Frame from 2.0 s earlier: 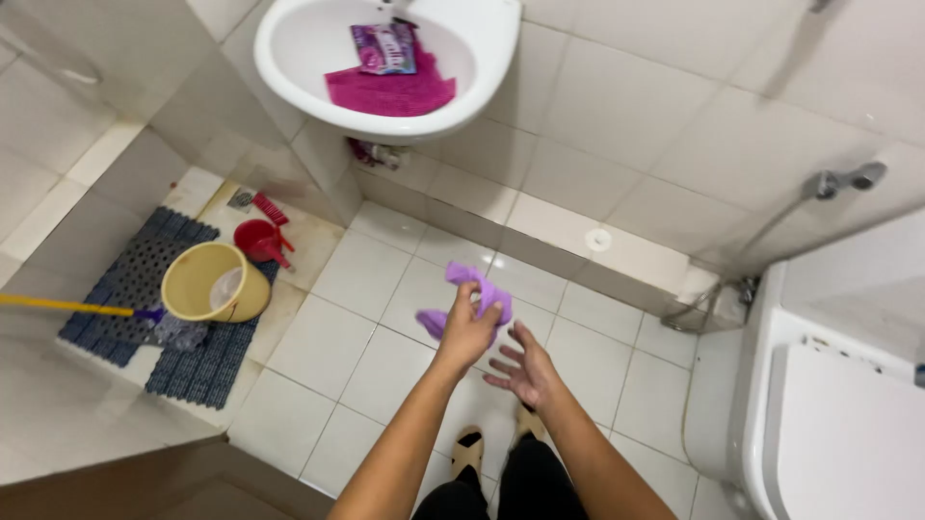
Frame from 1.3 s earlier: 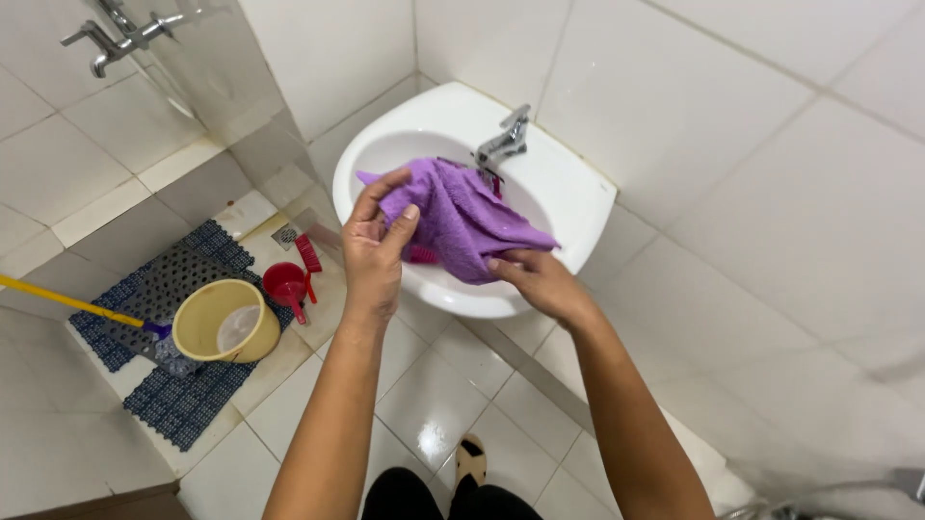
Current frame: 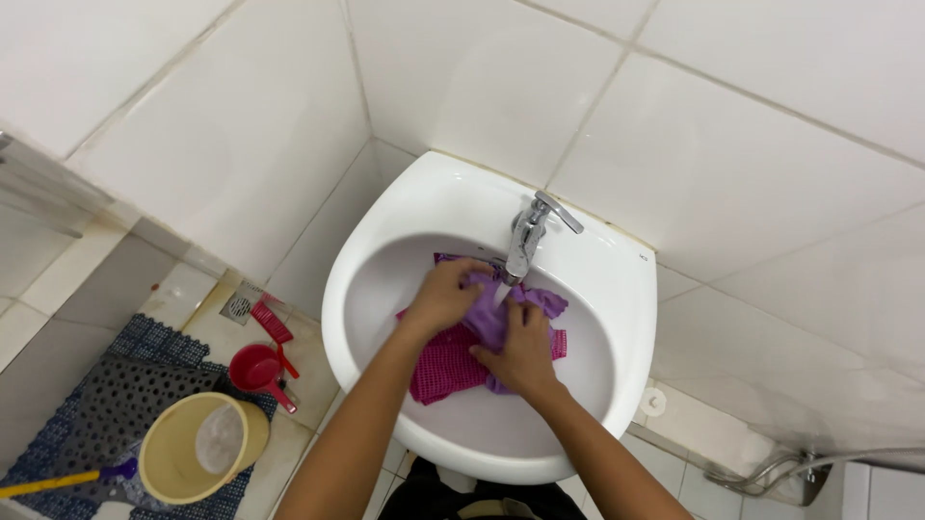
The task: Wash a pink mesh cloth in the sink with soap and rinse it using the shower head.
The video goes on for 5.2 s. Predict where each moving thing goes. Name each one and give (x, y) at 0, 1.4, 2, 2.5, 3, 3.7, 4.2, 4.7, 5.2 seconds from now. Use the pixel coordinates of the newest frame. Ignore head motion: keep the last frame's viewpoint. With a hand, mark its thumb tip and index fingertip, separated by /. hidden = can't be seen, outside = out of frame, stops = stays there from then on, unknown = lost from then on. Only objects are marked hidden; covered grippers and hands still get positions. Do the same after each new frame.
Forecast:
purple cloth: (494, 313) (498, 312) (501, 322) (495, 325) (503, 338) (502, 330) (501, 334) (485, 330) (489, 325)
chrome faucet lever: (559, 211) (559, 211) (559, 211) (559, 211) (566, 232) (566, 224) stops
left hand: (480, 288)/(489, 269) (492, 288)/(474, 271) (498, 278)/(504, 293) (478, 286)/(490, 295) (516, 313)/(510, 299) (515, 307)/(516, 303) (515, 314)/(530, 304) (480, 281)/(498, 285) (463, 303)/(470, 305)
right hand: (482, 344)/(506, 297) (486, 332)/(525, 290) (481, 352)/(484, 335) (492, 349)/(500, 338) (569, 274)/(586, 245) (518, 327)/(503, 338) (492, 352)/(474, 341) (478, 359)/(481, 345) (494, 328)/(500, 325)

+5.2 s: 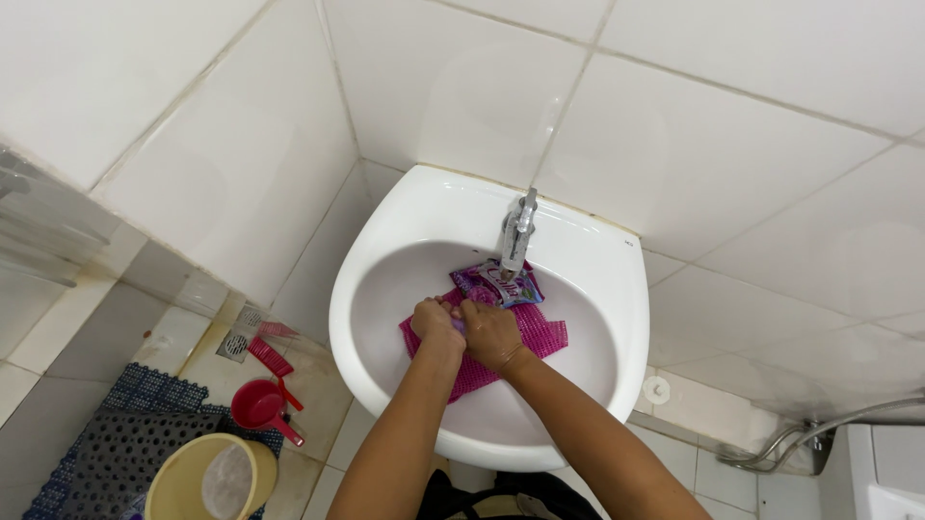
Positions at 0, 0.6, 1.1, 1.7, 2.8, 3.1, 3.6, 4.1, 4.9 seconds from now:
purple cloth: (458, 319) (519, 322) (492, 334) (302, 415) outside outside (18, 492) (78, 418) (713, 361)
purple detergent sachet: (497, 283) (505, 288) (456, 285) (302, 396) (242, 464) stops
left hand: (433, 300)/(439, 301) (488, 297)/(489, 274) (423, 278)/(433, 267) (242, 460)/(228, 461) (122, 499)/(187, 418) (23, 462)/(9, 416) (8, 474)/(35, 464) (84, 380)/(81, 373) (483, 297)/(499, 303)
right hand: (463, 321)/(468, 317) (514, 349)/(532, 325) (496, 373)/(500, 338) (323, 437)/(333, 419) (216, 485)/(204, 519) outside/(77, 517) (61, 504)/(67, 473) (124, 468)/(120, 392) (895, 328)/(831, 330)

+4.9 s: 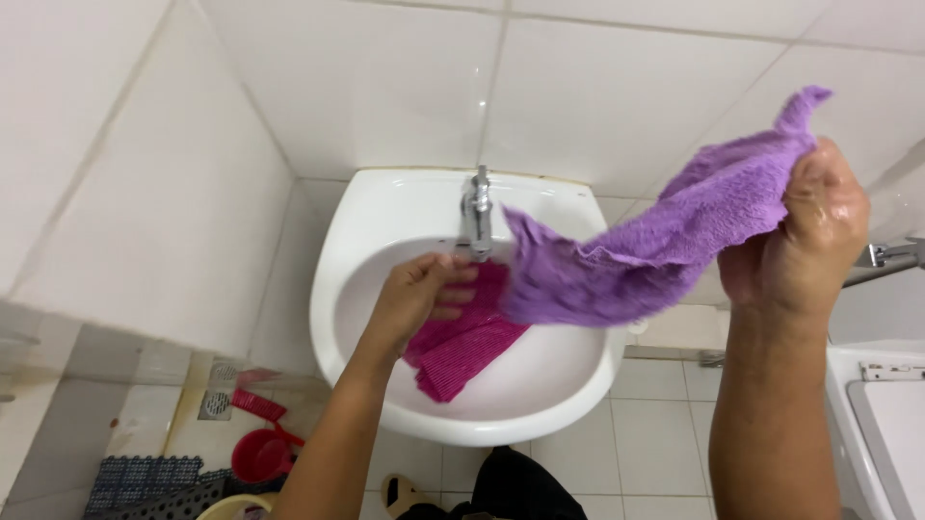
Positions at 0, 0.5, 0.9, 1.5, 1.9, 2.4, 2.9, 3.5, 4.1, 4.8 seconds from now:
purple cloth: (679, 231) (579, 203) (583, 251) (518, 381) (602, 242) (574, 190) stops
pink mesh cloth: (470, 339) (498, 309) (416, 265) (378, 223) (375, 249) (361, 210) (440, 301) (456, 296) (479, 293) (479, 293)
chrome faucet lever: (481, 188) (481, 188) (481, 188) (481, 188) (481, 188) (481, 188) (495, 163) (466, 173) (509, 157) (509, 157)
left hand: (450, 262)/(466, 265) (483, 330)/(476, 307) (367, 253)/(376, 242) (333, 204)/(350, 213) (341, 234)/(317, 222) (325, 154)/(346, 145) (464, 309)/(440, 253) (459, 313)/(467, 283) (328, 357)/(327, 339) outside
right hand: (817, 151)/(766, 175) (559, 214)/(565, 174) (596, 276)/(584, 250) (439, 394)/(415, 354) (575, 196)/(561, 171) (434, 268)/(442, 198) (479, 160)/(500, 148) (473, 171)/(470, 152) (385, 328)/(397, 259) outside

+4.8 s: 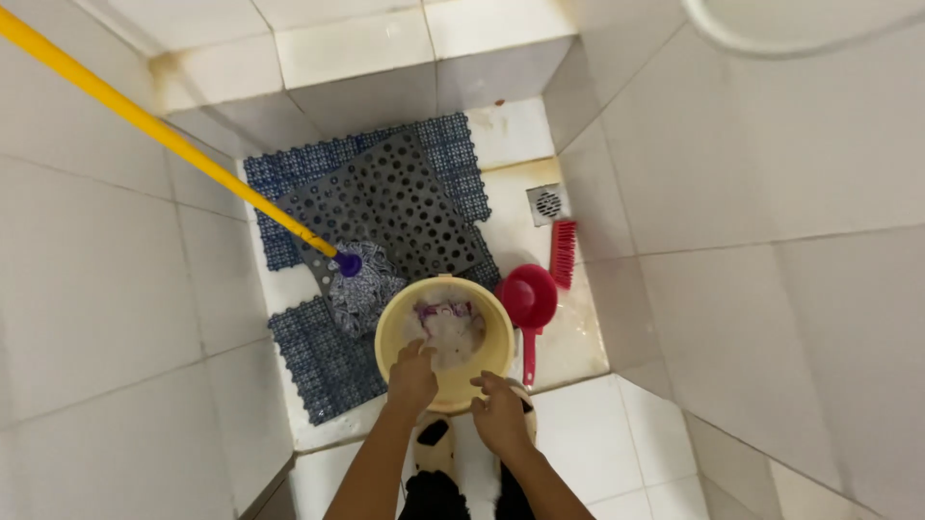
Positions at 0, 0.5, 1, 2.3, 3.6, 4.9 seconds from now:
purple detergent sachet: (447, 321) (446, 308) (482, 331) outside outside outside
left hand: (428, 366)/(433, 344) (438, 320)/(442, 315) (459, 358)/(463, 352) outside unknown
right hand: (476, 395)/(475, 374) (445, 365)/(445, 348) (500, 375)/(495, 366) unknown

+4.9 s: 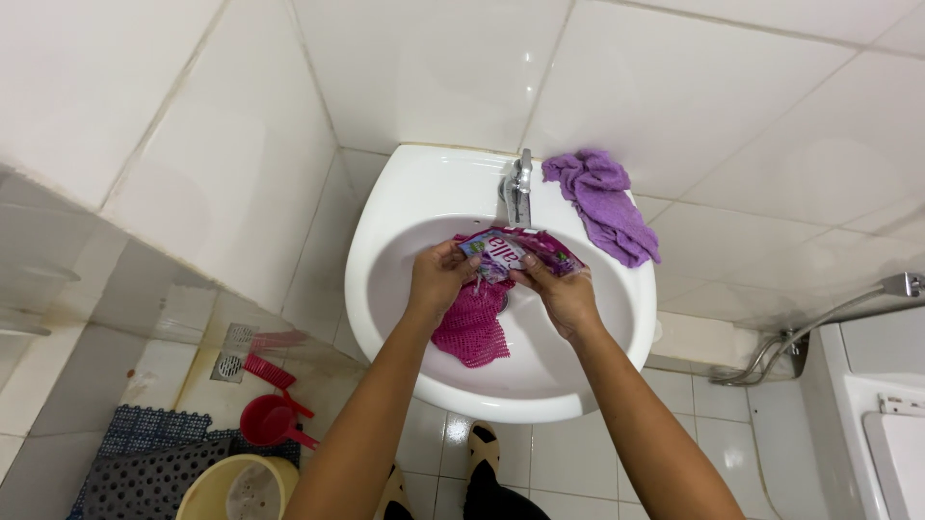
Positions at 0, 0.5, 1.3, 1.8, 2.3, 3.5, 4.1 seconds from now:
pink mesh cloth: (473, 318) (454, 340) (493, 299) (511, 275) (499, 299) (522, 279) (503, 315)
purple detergent sachet: (513, 254) (496, 253) (306, 415) (297, 454) (290, 483) stops
left hand: (479, 261)/(480, 248) (469, 253)/(467, 238) (202, 462)/(206, 435) (223, 483)/(205, 472) (516, 325)/(487, 286) (504, 270)/(515, 275) (507, 335)/(499, 305)
right hand: (528, 258)/(526, 249) (421, 339)/(429, 282) (467, 299)/(483, 279) (489, 295)/(505, 265) (509, 311)/(515, 253) (524, 266)/(519, 292) (507, 317)/(528, 293)

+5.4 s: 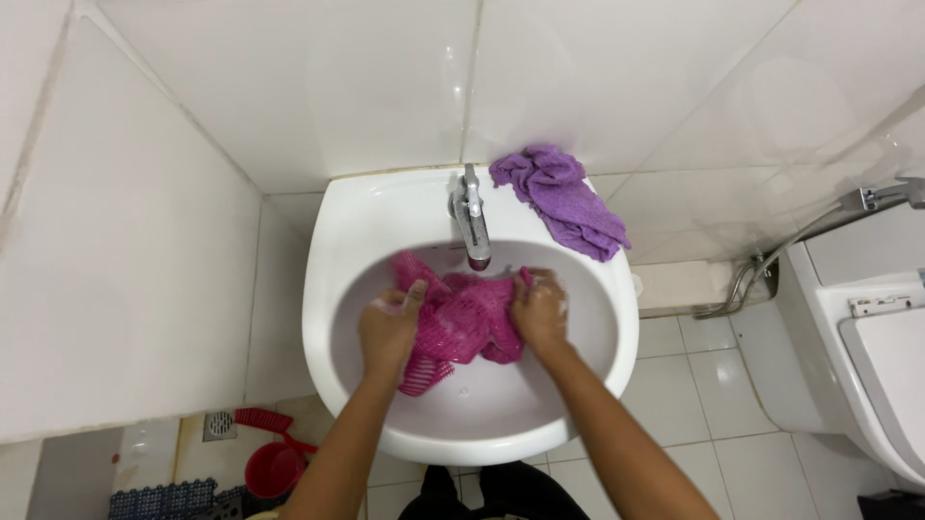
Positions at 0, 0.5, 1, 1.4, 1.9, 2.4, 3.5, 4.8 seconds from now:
pink mesh cloth: (460, 321) (458, 307) (474, 309) (478, 320) (457, 296) (481, 302) (376, 257) (420, 291)
left hand: (419, 290)/(418, 303) (414, 304)/(419, 299) (445, 287)/(458, 289) (431, 292)/(447, 273) (408, 283)/(415, 232) (368, 184)/(390, 186) (212, 123)/(247, 156) (375, 231)/(391, 222)
right hand: (514, 273)/(518, 285) (454, 341)/(453, 286) (461, 276)/(461, 286) (461, 319)/(477, 263) (461, 224)/(459, 221) (400, 231)/(377, 210) (371, 229)/(381, 219) (396, 167)/(424, 203)

